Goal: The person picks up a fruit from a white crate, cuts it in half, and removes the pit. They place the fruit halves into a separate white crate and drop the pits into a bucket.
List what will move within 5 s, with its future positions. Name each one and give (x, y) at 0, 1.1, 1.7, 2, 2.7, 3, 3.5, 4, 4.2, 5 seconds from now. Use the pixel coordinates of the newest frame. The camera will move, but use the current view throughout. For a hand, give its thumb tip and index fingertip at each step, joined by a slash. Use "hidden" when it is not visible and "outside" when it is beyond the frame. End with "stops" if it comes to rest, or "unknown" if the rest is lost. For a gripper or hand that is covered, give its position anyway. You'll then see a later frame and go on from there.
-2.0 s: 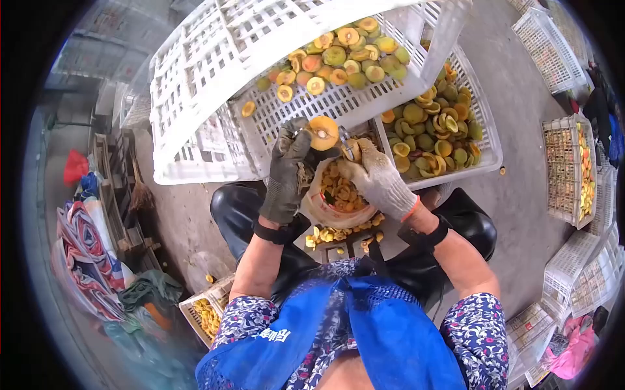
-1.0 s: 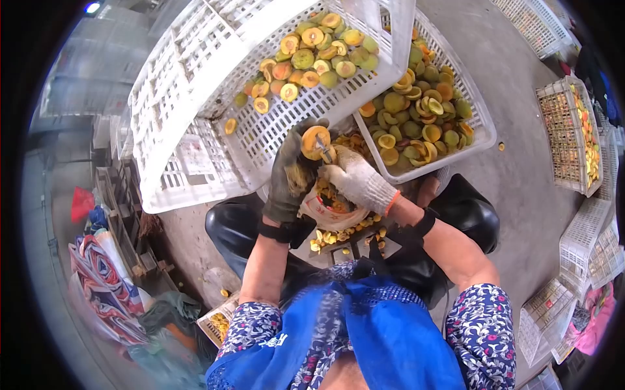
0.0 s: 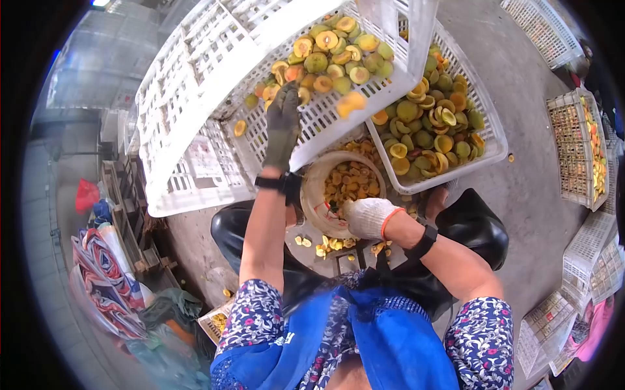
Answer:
metal pitting knife: (334, 209) (347, 137) (342, 149) (340, 150) (332, 175) (330, 185) (342, 200) (339, 145) (339, 148) (340, 153)
yellow-green peach half: hidden (335, 128) (336, 140) (333, 144) (329, 163) (317, 160) hidden hidden hidden hidden
yellow peach half: (272, 108) (272, 108) (272, 108) (272, 108) (272, 108) (272, 108) (273, 107) (315, 130) (324, 134) (333, 144)
left hand: (288, 88)/(300, 82) (337, 143)/(325, 116) (319, 133)/(337, 128) (314, 139)/(332, 130) (303, 135)/(331, 153) (298, 133)/(316, 150) (273, 103)/(259, 99) (312, 132)/(313, 123) (321, 138)/(319, 129) (313, 134)/(335, 131)
right hand: (350, 222)/(351, 220) (349, 166)/(354, 154) (344, 168)/(346, 163) (342, 172)/(346, 163) (339, 192)/(346, 196) (335, 212)/(339, 213) (353, 209)/(358, 203) (345, 169)/(346, 162) (347, 172)/(345, 163) (343, 177)/(345, 166)

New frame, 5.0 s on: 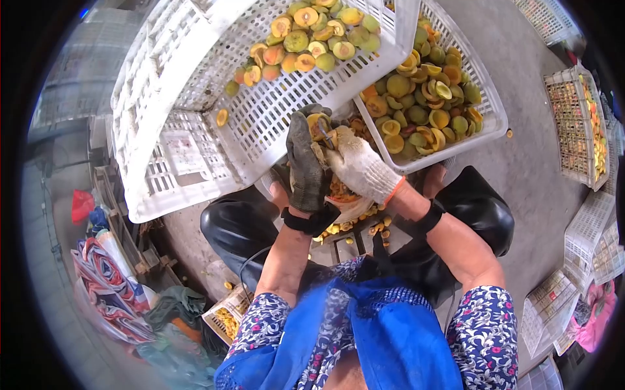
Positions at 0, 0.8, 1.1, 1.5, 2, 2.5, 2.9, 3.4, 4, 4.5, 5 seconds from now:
metal pitting knife: (326, 135) (324, 145) (325, 155) (327, 194) (330, 186) (324, 153) (325, 134) (327, 142) (332, 164) (336, 183) (348, 111)
yellow peach half: (317, 126) (314, 138) (322, 143) (286, 138) hidden hidden hidden hidden hidden hidden hidden
yellow-orange peach half: (222, 117) (222, 117) (222, 117) (222, 117) (246, 120) (275, 125) (313, 124) (318, 135) (323, 154) hidden hidden
yellow-orange peach half: (305, 62) (305, 62) (305, 62) (305, 62) (305, 62) (305, 62) (305, 62) (305, 62) (305, 62) (313, 74) (325, 90)
left hand: (293, 116)/(318, 111) (291, 119)/(321, 122) (305, 119)/(325, 134) (266, 119)/(283, 120) (222, 108)/(218, 99) (266, 120)/(260, 119) (308, 131)/(306, 113) (298, 126)/(328, 122) (314, 128)/(333, 148) (334, 54)/(321, 47) (310, 88)/(320, 74)
right hand: (331, 160)/(332, 149) (327, 168)/(332, 174) (326, 173)/(329, 168) (338, 209)/(336, 201) (347, 194)/(348, 188) (329, 176)/(333, 162) (339, 163)/(336, 155) (329, 160)/(333, 157) (339, 178)/(342, 177) (358, 192)/(358, 192) (353, 131)/(357, 123)

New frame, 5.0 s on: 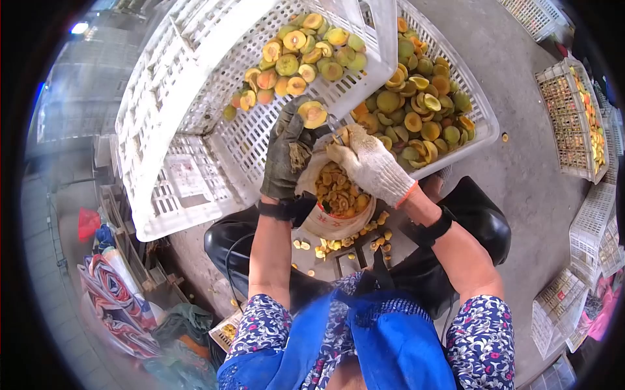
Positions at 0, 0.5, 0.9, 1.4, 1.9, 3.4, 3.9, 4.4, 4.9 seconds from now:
metal pitting knife: (334, 133) (334, 138) (328, 145) (319, 174) (335, 203) (328, 159) (322, 180) (337, 200) (351, 135)
yellow-orange peach half: (312, 114) (327, 128) (324, 136) (316, 164) (375, 96) hidden hidden hidden hidden
orange peach half: (296, 85) (296, 85) (296, 85) (296, 85) (296, 85) (325, 146) (317, 164) hidden hidden
green peach half: (332, 71) (332, 71) (332, 71) (332, 71) (332, 71) (332, 71) (332, 71) (328, 84) (324, 98)
left hand: (297, 114)/(307, 99) (321, 133)/(322, 116) (297, 134)/(322, 120) (297, 135)/(322, 161) (293, 79)/(288, 72) (299, 132)/(329, 130) (299, 135)/(329, 158) (338, 69)/(333, 58) (325, 99)/(324, 91)
right hand: (340, 152)/(344, 143) (340, 165)/(339, 158) (332, 171)/(331, 161) (322, 179)/(324, 195) (351, 214)/(351, 210) (337, 179)/(336, 165) (329, 193)/(338, 200) (348, 209)/(353, 210) (346, 152)/(354, 145)

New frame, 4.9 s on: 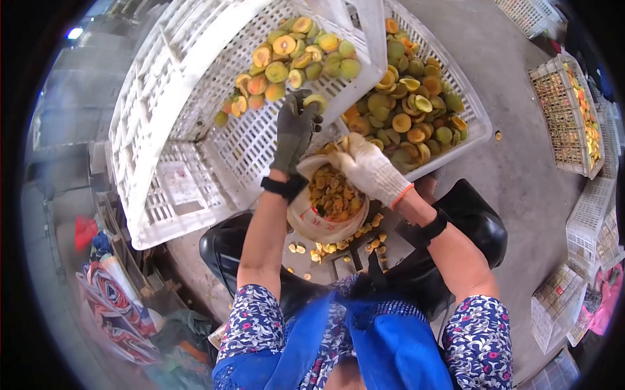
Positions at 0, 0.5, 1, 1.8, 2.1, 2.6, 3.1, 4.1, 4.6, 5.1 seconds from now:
metal pitting knife: (341, 139) (331, 141) (327, 151) (322, 217) (328, 203) (343, 131) (334, 138) (320, 167) (309, 185) (328, 204)
green peach half: (314, 102) (322, 129) (320, 144) (295, 156) hidden hidden hidden hidden hidden hidden
yellow-green peach half: hidden hidden hidden hidden hidden (321, 96) (325, 128) (315, 156) (299, 174) hidden
left hand: (315, 103)/(314, 95) (321, 136)/(315, 122) (297, 136)/(317, 127) (281, 137)/(301, 143) (340, 63)/(329, 59) (309, 96)/(317, 84) (315, 133)/(315, 115) (293, 137)/(320, 144) (280, 146)/(297, 164) (297, 84)/(298, 70)
right hand: (336, 156)/(345, 150) (334, 163)/(336, 153) (332, 168)/(336, 161) (334, 232)/(337, 227) (341, 219)/(342, 214) (340, 151)/(348, 148) (332, 157)/(340, 140) (321, 186)/(327, 179) (309, 197)/(309, 205) (342, 214)/(345, 210)

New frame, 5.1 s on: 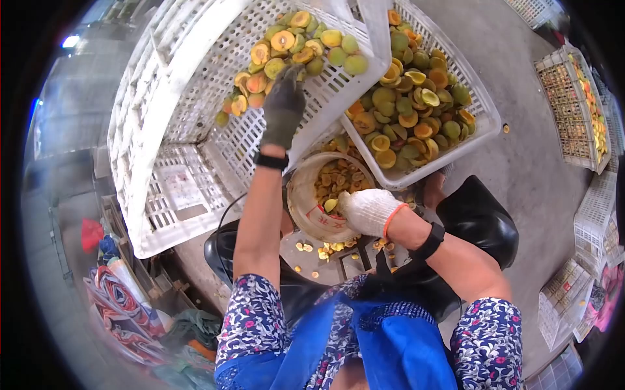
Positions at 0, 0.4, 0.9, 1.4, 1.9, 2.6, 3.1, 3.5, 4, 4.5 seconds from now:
metal pitting knife: (334, 205) (332, 181) (330, 143) (334, 153) (329, 166) (314, 189) (342, 204) (342, 199) (325, 149) (324, 160)
green peach half: (314, 66) (315, 90) (316, 129) (325, 144) (324, 155) (304, 175) hidden hidden hidden hidden
large green peach half: (355, 64) (355, 64) (355, 64) (355, 64) (355, 64) (355, 64) (362, 62) (356, 74) (311, 144) (318, 151)
left hand: (297, 81)/(298, 66) (311, 87)/(304, 76) (321, 138)/(311, 116) (326, 150)/(322, 130) (302, 139)/(331, 144) (281, 143)/(292, 159) (367, 71)/(352, 54) (362, 83)/(352, 65) (286, 145)/(306, 124) (297, 153)/(314, 138)
right hand: (349, 215)/(351, 211) (357, 223)/(362, 217) (335, 162)/(342, 151) (339, 175)/(340, 167) (340, 184)/(339, 177) (320, 209)/(325, 207) (358, 216)/(356, 211) (352, 216)/(357, 210) (326, 177)/(330, 159) (327, 185)/(331, 170)

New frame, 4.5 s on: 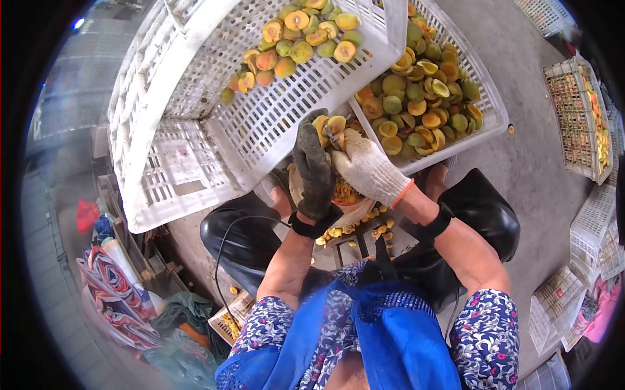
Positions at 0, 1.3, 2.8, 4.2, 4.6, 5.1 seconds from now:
metal pitting knife: (333, 139) (329, 184) (351, 126) (335, 190) (342, 163) (353, 118)
large green peach half: (328, 129) (289, 146) hidden hidden hidden hidden
green and orange peach half: (344, 51) (344, 51) (343, 113) (352, 100) hidden hidden
yellow-green peach half: (301, 52) (301, 52) (301, 52) (301, 52) (314, 69) (340, 107)
left hand: (307, 128)/(325, 115) (267, 129)/(286, 133) (343, 125)/(330, 102) (322, 73)/(319, 65) (315, 61)/(300, 39) (327, 113)/(334, 87)
right hand: (335, 164)/(339, 150) (332, 209)/(330, 202) (354, 150)/(353, 135) (357, 204)/(358, 200) (356, 172)/(360, 170) (351, 139)/(359, 125)

